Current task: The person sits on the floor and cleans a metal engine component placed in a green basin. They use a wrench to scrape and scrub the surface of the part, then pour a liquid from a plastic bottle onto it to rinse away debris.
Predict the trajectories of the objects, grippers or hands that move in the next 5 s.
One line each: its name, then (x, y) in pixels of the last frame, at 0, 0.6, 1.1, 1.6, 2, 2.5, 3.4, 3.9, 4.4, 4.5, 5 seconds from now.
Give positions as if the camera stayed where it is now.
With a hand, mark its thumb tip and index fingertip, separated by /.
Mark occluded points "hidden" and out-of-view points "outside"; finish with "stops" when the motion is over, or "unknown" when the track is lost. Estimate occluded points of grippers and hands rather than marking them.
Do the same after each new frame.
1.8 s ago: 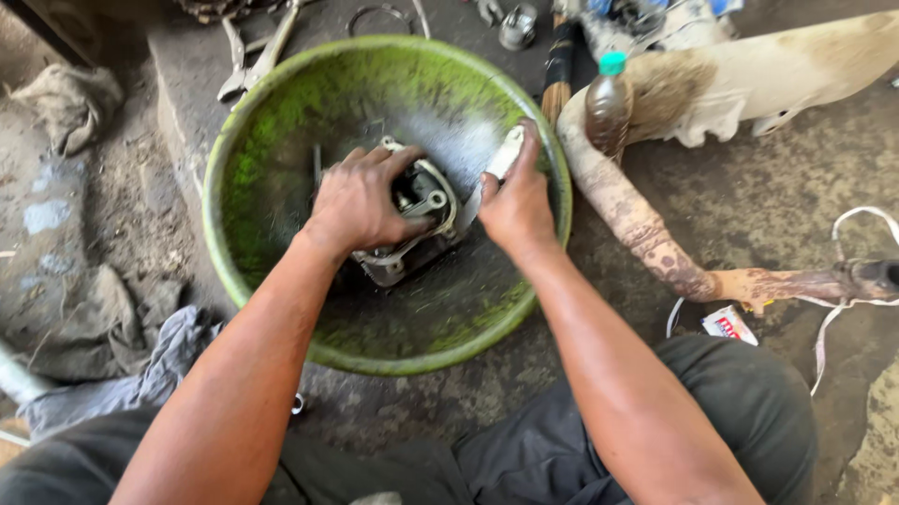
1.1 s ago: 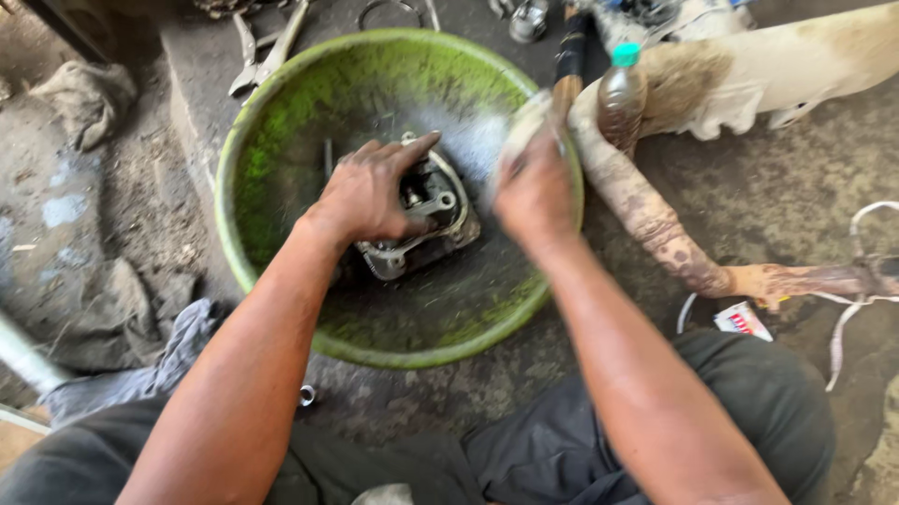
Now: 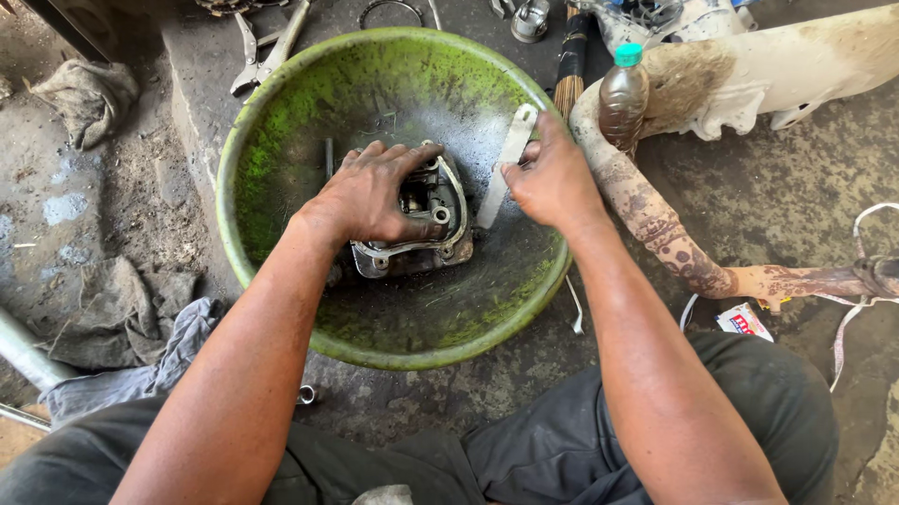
metal engine cylinder head: (416, 222) (409, 221) (411, 222) (411, 220) (412, 219) (413, 216) (423, 174) (432, 184) (423, 167) (416, 171) (394, 205)
flat metal scraper blade: (506, 166) (499, 196) (493, 203) (486, 207) (484, 196) (545, 143) (516, 119) (545, 134) (507, 135) (500, 134) (446, 125)
left hand: (433, 237)/(434, 143) (429, 234)/(430, 144) (435, 238)/(428, 143) (428, 239)/(430, 147) (433, 235)/(428, 142) (438, 237)/(432, 132) (393, 137)/(387, 131) (407, 194)/(396, 138) (420, 207)/(381, 124) (429, 210)/(376, 131) (386, 192)/(360, 108)
right hand: (502, 166)/(522, 115) (506, 188)/(542, 127) (494, 194)/(525, 144) (497, 189)/(538, 134) (486, 179)/(511, 133) (571, 117)/(592, 111) (535, 137)/(522, 161) (546, 156)/(526, 147) (510, 152)/(494, 160) (497, 149)/(484, 156) (464, 149)/(460, 150)

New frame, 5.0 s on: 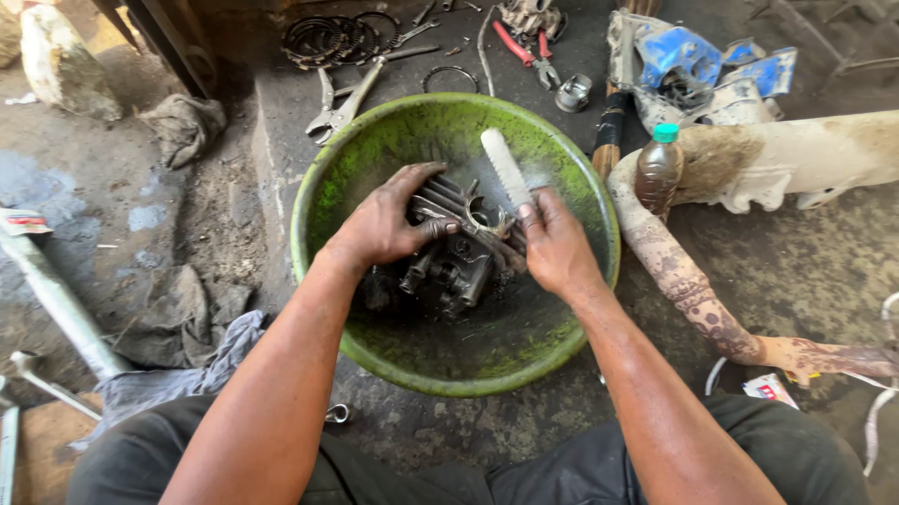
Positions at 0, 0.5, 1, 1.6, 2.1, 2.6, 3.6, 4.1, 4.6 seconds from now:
metal engine cylinder head: (457, 245) (462, 229) (464, 229) (463, 228) (459, 229) stops
flat metal scraper blade: (511, 182) (581, 205) (597, 200) (550, 329) (518, 418) stops
long silver ring wrench: hidden hidden hidden hidden (714, 244) (609, 200) (582, 198) (626, 161) (599, 213)
left hand: (455, 233)/(440, 162) (451, 209)/(416, 182) (459, 205)/(425, 179) (463, 203)/(425, 148) (460, 200)/(420, 148) (455, 197)/(418, 147) (456, 199)/(421, 144) (457, 199)/(434, 142) (453, 202)/(430, 145)
right hand: (524, 204)/(519, 205) (592, 223)/(590, 196) (602, 194)/(611, 189) (602, 329)/(606, 324) (735, 268)/(729, 280) (607, 211)/(595, 182) (582, 217)/(563, 196) (625, 184)/(626, 199) (582, 207)/(603, 215)

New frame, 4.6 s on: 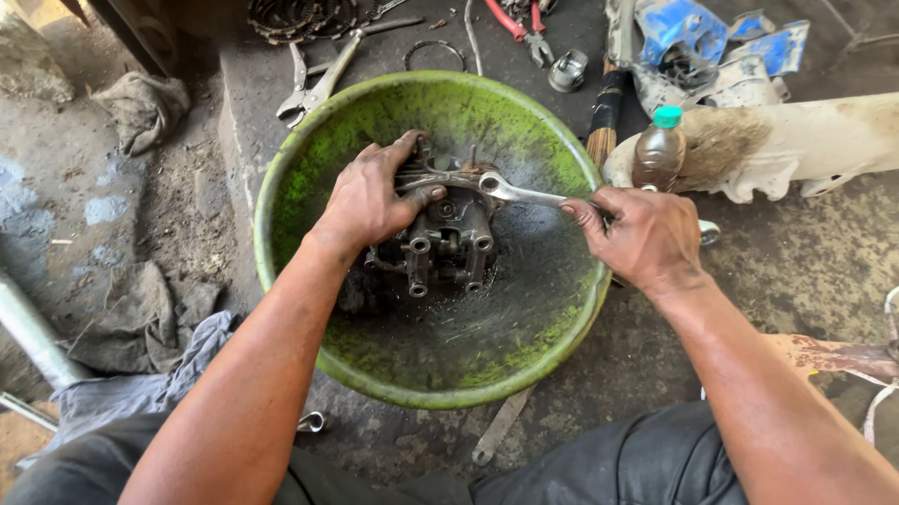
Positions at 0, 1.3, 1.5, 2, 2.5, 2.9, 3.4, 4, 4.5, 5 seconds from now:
long silver ring wrench: (597, 208) (612, 190) (613, 191) (604, 214) (601, 207) (613, 195) (609, 204) (627, 193) (612, 206) (608, 209)
right hand: (578, 202)/(601, 210) (580, 192)/(593, 201) (583, 187)/(616, 210) (576, 205)/(600, 218) (573, 198)/(592, 209) (589, 185)/(603, 202) (573, 202)/(604, 208) (596, 180)/(616, 196) (588, 203)/(608, 209) (573, 196)/(596, 207)

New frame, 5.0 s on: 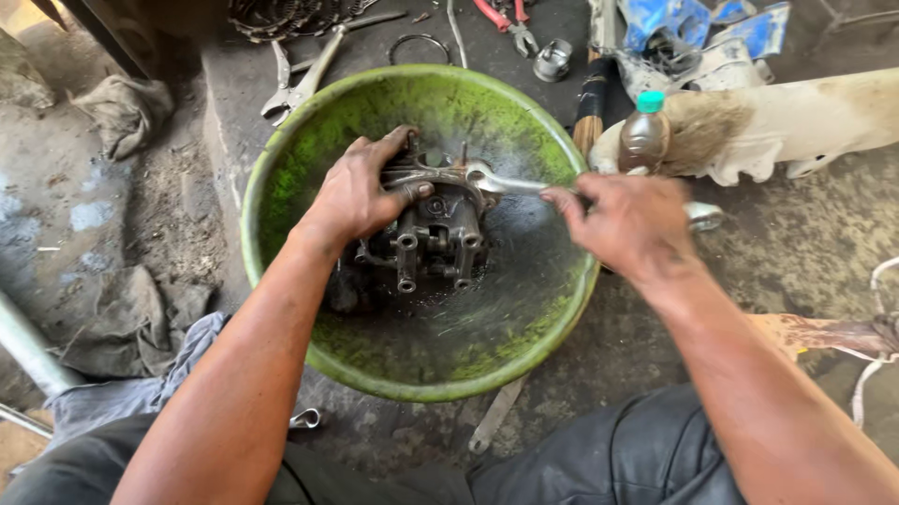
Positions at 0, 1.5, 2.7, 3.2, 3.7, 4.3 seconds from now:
long silver ring wrench: (593, 198) (605, 186) (578, 195) (575, 216) (578, 214) (592, 209)
left hand: (421, 193)/(398, 130) (419, 188)/(394, 126) (431, 200)/(412, 127) stops
right hand: (557, 186)/(581, 196) (558, 197)/(584, 203) (536, 190)/(572, 195) (550, 197)/(565, 205) stops

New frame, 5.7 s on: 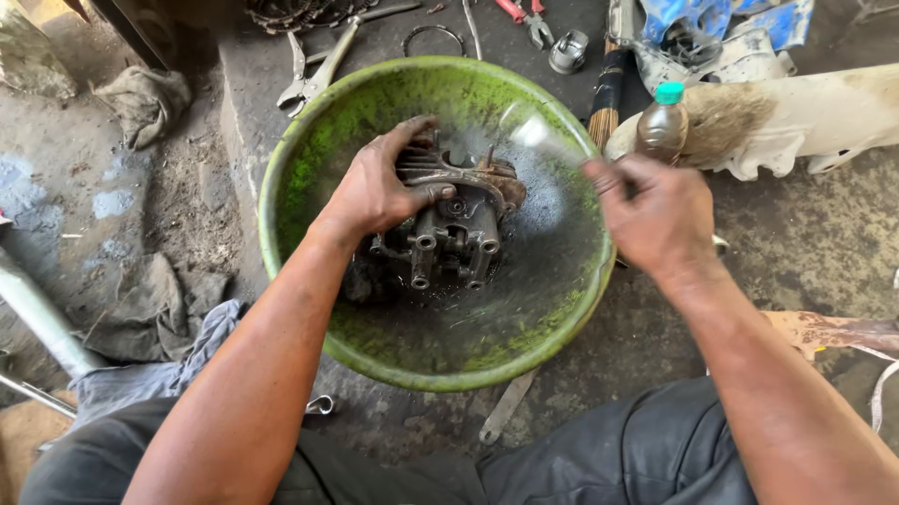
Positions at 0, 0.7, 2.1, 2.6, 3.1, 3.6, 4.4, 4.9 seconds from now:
metal engine cylinder head: (447, 216) (443, 208) (436, 216) (431, 208) (430, 208) (445, 223) (434, 232) (441, 239)
long silver ring wrench: (615, 180) (625, 195) (618, 209) (649, 171) (642, 234) (659, 325) (586, 382) (586, 382)
plastic bottle with teal cap: (662, 128) (662, 128) (662, 128) (662, 128) (662, 128) (662, 128) (687, 126) (668, 111)
left hand: (447, 194)/(428, 119) (439, 180)/(411, 126) (430, 187)/(410, 138) (415, 168)/(387, 141) (380, 164)/(377, 176) (382, 197)/(384, 186) (439, 200)/(433, 159) (444, 207)/(429, 184)
right hand: (575, 175)/(593, 190) (584, 185)/(611, 199) (572, 210)/(596, 205) (623, 163)/(632, 192) (599, 236)/(620, 244) (643, 349)/(646, 332) (647, 144)/(697, 112) (603, 141)/(635, 59)

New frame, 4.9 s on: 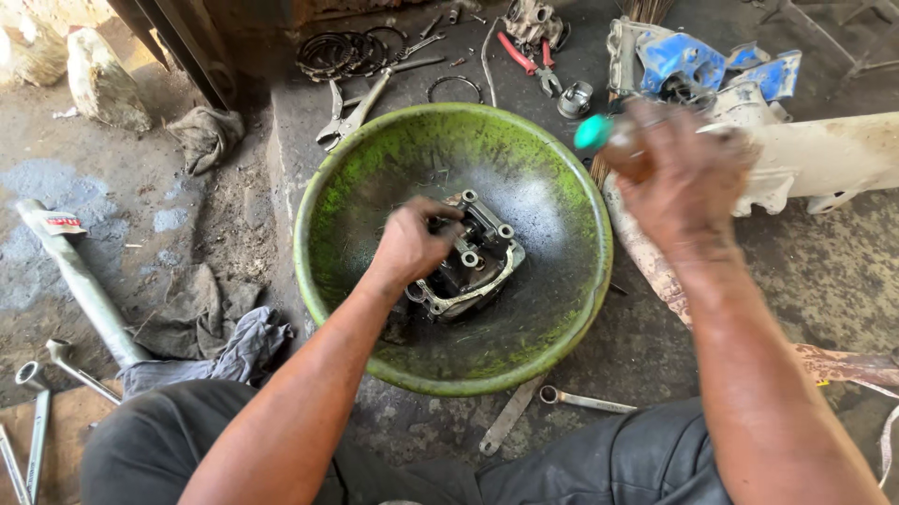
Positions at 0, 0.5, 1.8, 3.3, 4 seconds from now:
metal engine cylinder head: (461, 258) (458, 262) (441, 258) (498, 272) (485, 269)
plastic bottle with teal cap: (653, 151) (597, 199) (577, 207) (704, 218) (722, 220)
left hand: (466, 232)/(454, 212) (469, 232)/(441, 230) (565, 246)/(557, 175) (476, 277)/(520, 239) (487, 272)/(487, 246)
right hand: (609, 177)/(632, 109) (574, 228)/(558, 170) (621, 205)/(549, 224) (718, 196)/(725, 188) (747, 197)/(740, 190)

